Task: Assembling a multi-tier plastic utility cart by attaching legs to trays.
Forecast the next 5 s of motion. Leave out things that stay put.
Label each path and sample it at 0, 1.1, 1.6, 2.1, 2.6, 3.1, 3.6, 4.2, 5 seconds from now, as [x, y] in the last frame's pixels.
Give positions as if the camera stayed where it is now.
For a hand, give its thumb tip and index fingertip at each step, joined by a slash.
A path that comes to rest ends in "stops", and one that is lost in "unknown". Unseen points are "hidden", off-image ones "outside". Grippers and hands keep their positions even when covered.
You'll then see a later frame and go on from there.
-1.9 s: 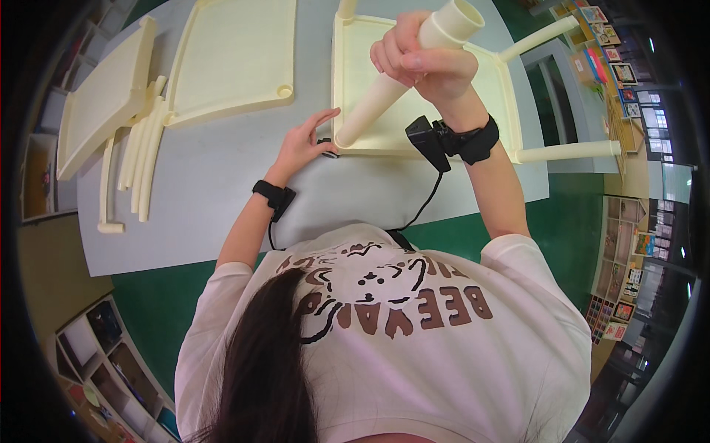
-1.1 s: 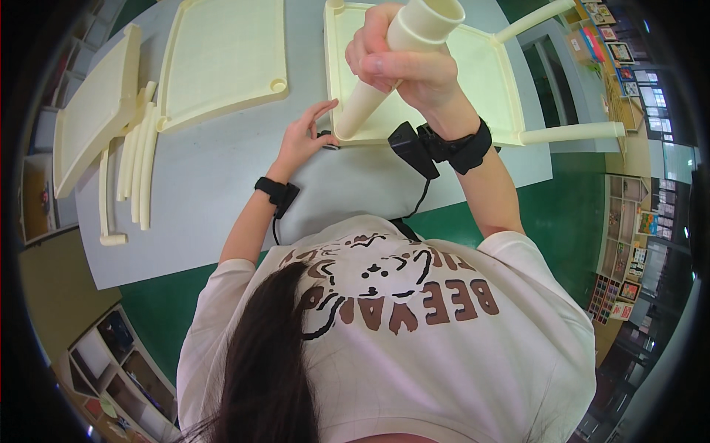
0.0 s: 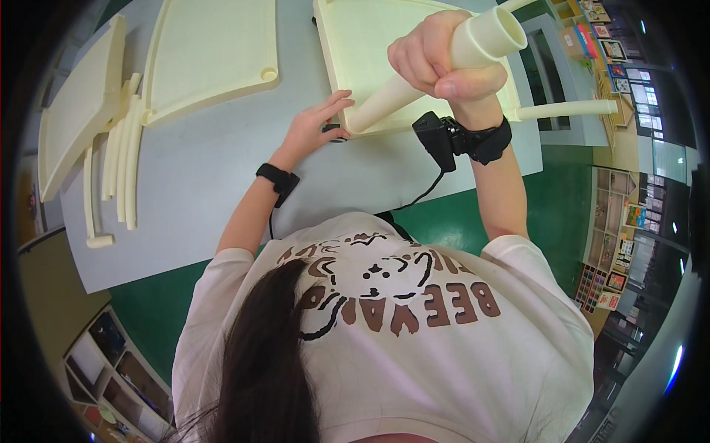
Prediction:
cream plastic leg tube: [413, 84] [416, 86] [432, 93] [458, 108] [478, 128] [479, 127] [466, 125] [440, 119] [330, 100]
cream wheeled base tray with legs: [410, 61] [412, 61] [413, 60] [416, 58] [421, 66] [418, 65] [413, 59] [415, 47] [453, 60]
left hand: [344, 130]/[352, 99] [344, 114]/[351, 92] [353, 115]/[359, 93] [376, 121]/[378, 99] [390, 132]/[392, 115] [389, 132]/[392, 116] [378, 130]/[380, 112] [355, 127]/[362, 114] [262, 93]/[249, 73]
right hand: [441, 91]/[448, 71] [440, 83]/[450, 70] [470, 84]/[478, 73] [494, 45]/[494, 63] [507, 100]/[519, 104] [511, 125]/[524, 116] [488, 122]/[503, 110] [443, 114]/[462, 105] [277, 73]/[302, 55]

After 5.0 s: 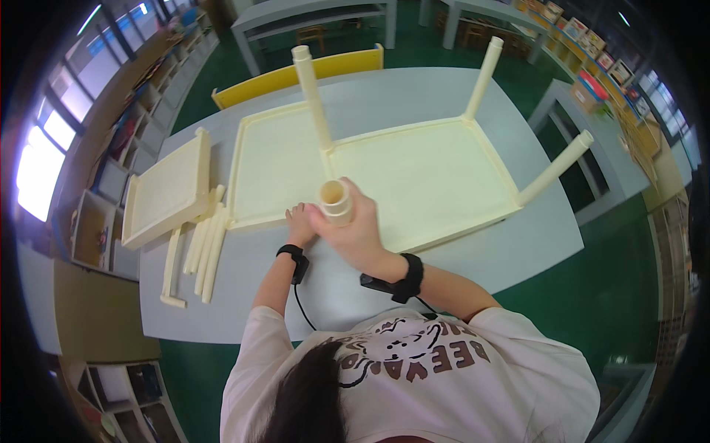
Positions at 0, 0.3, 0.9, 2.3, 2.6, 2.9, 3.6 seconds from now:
cream wheeled base tray with legs: [424, 183] [426, 187] [418, 190] [457, 192] stops
cream shelf tray with corner sockets: [277, 164] [277, 164] [269, 163] [173, 118] [201, 103] [280, 112] [343, 123]
left hand: [324, 218]/[313, 201] [323, 207]/[320, 203] [314, 203]/[307, 198] [161, 217]/[151, 202] [189, 275]/[152, 217] [274, 316]/[218, 245] [363, 290]/[350, 272]
right hand: [309, 210]/[324, 198] [336, 236]/[347, 202] [418, 253]/[420, 222] [402, 206]/[395, 131] [252, 215]/[201, 179] [302, 228]/[286, 212] [403, 212]/[407, 201]

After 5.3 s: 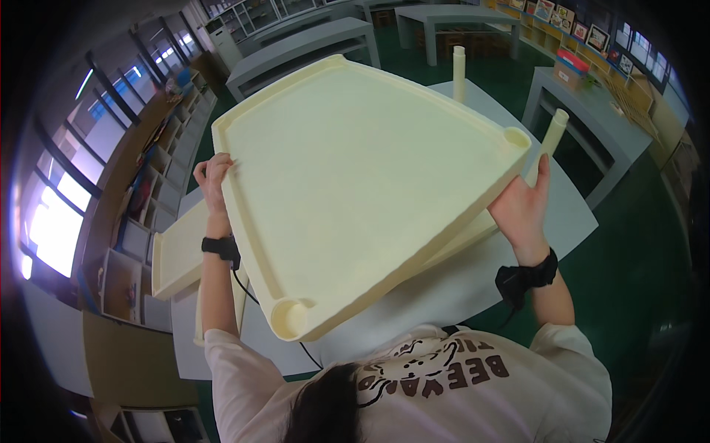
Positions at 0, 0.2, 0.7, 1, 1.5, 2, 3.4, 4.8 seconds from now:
cream plastic leg tube: [346, 269] [346, 269] [346, 269] [346, 269] [346, 269] [346, 269] [339, 276] [317, 277]
cream wheeled base tray with legs: [455, 244] [455, 244] [455, 244] [455, 244] [455, 244] [455, 244] [455, 244] [456, 208]
cream shelf tray with corner sockets: [355, 177] [361, 173] [366, 137] [350, 130] [338, 128] [348, 99] [399, 103] [417, 112]
left hand: [237, 165]/[229, 159] [227, 164]/[221, 155] [195, 156]/[184, 156] [192, 172]/[192, 167] [215, 169]/[225, 142] [242, 138]/[257, 104] [345, 258]/[338, 255] [283, 255]/[273, 246]
right hand: [535, 155]/[498, 139] [534, 127]/[494, 114] [524, 67]/[494, 66] [487, 90]/[492, 68] [525, 207]/[506, 77] [477, 153]/[466, 129] [547, 126]/[549, 112] [508, 127]/[515, 114]

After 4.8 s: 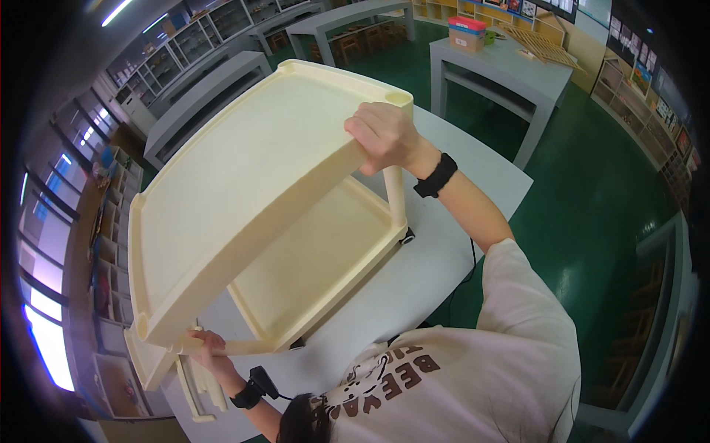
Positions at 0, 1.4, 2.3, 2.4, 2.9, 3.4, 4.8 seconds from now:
cream plastic leg tube: [235, 348] [236, 347] [238, 346] [238, 346] [240, 347] [231, 347] [215, 360]
cream wheeled base tray with legs: [316, 260] [324, 254] [325, 255] [325, 255] [325, 253] [313, 262] [293, 289]
cream shelf tray with corner sockets: [250, 177] [251, 175] [256, 175] [255, 175] [253, 173] [243, 201] [229, 205]
left hand: [207, 334]/[198, 328] [204, 334]/[199, 333] [200, 333]/[195, 332] [200, 333]/[195, 332] [202, 334]/[197, 335] [203, 338]/[193, 327] [171, 352]/[180, 320]
right hand: [358, 144]/[358, 129] [340, 145]/[340, 142] [333, 150]/[334, 145] [332, 149]/[334, 145] [330, 144]/[329, 141] [344, 151]/[341, 138] [364, 136]/[351, 126]

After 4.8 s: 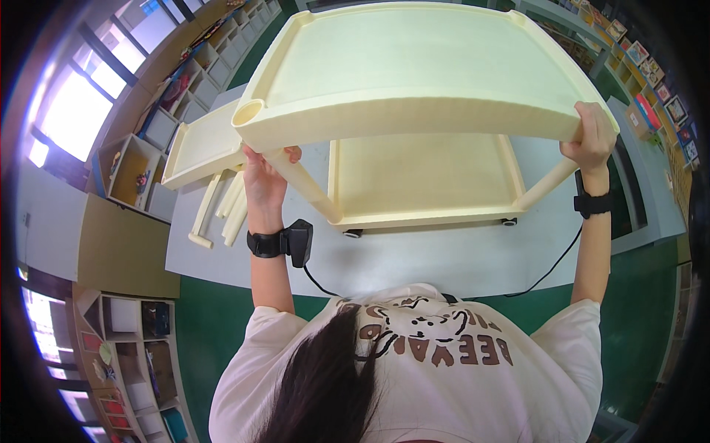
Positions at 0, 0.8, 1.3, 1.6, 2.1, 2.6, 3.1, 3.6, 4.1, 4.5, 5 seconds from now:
cream wheeled base tray with legs: [424, 177] [421, 178] [421, 178] [421, 178] [417, 180] [429, 179] [472, 178] [485, 177] [498, 181] stops
cream shelf tray with corner sockets: [416, 61] [412, 61] [408, 60] [409, 62] [406, 65] [424, 71] [459, 63] [476, 70] stops
left hand: [234, 146]/[272, 123] [281, 139]/[250, 129] [279, 137]/[255, 131] [283, 139]/[278, 131] [242, 153]/[271, 134] [246, 155]/[240, 126] [263, 139]/[223, 124] [246, 137]/[219, 119] [245, 135]/[218, 121] stops
right hand: [574, 117]/[578, 101] [573, 115]/[576, 98] [573, 115]/[576, 98] [572, 114]/[575, 97] [573, 116]/[575, 97] [567, 119]/[571, 99] [547, 119]/[551, 96] [564, 129]/[564, 115] [597, 130]/[570, 120] [592, 127]/[570, 119] [589, 127]/[574, 121]

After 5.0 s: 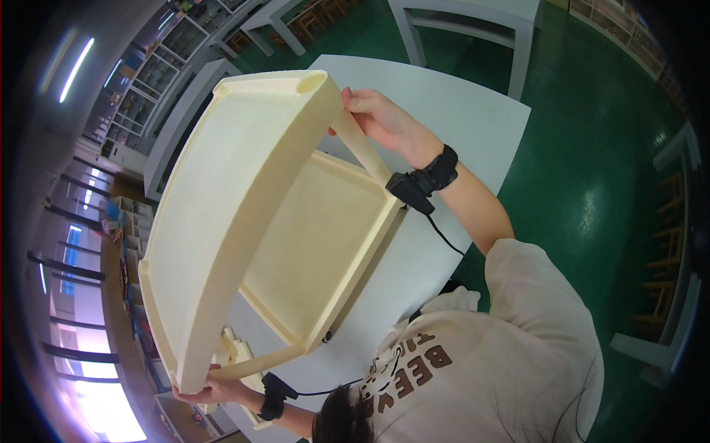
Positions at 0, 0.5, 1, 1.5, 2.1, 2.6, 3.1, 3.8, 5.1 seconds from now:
cream plastic leg tube: [255, 364] [257, 368] [260, 367] [247, 370] [308, 335] [371, 293] [370, 280] [379, 223] [380, 185]
cream wheeled base tray with legs: [318, 246] [315, 246] [313, 250] [312, 277] [301, 292] [335, 256] [341, 255] [361, 244] [379, 249]
cream shelf tray with corner sockets: [222, 205] [219, 206] [218, 205] [204, 254] [221, 254] [232, 214] [233, 218] [248, 190] [265, 182]
left hand: [190, 370]/[176, 376] [195, 376]/[174, 385] [198, 362]/[169, 387] [217, 345]/[180, 377] [320, 327]/[295, 330] [220, 304]/[189, 311] [220, 321]/[231, 286] [245, 314]/[258, 284] [309, 308]/[299, 272]
right hand: [341, 90]/[327, 104] [321, 138]/[314, 79] [320, 127]/[323, 83] [338, 105]/[353, 54] [342, 228]/[340, 176] [366, 232]/[362, 183] [399, 144]/[413, 87] [395, 90]/[401, 44] [384, 52]/[383, 31]

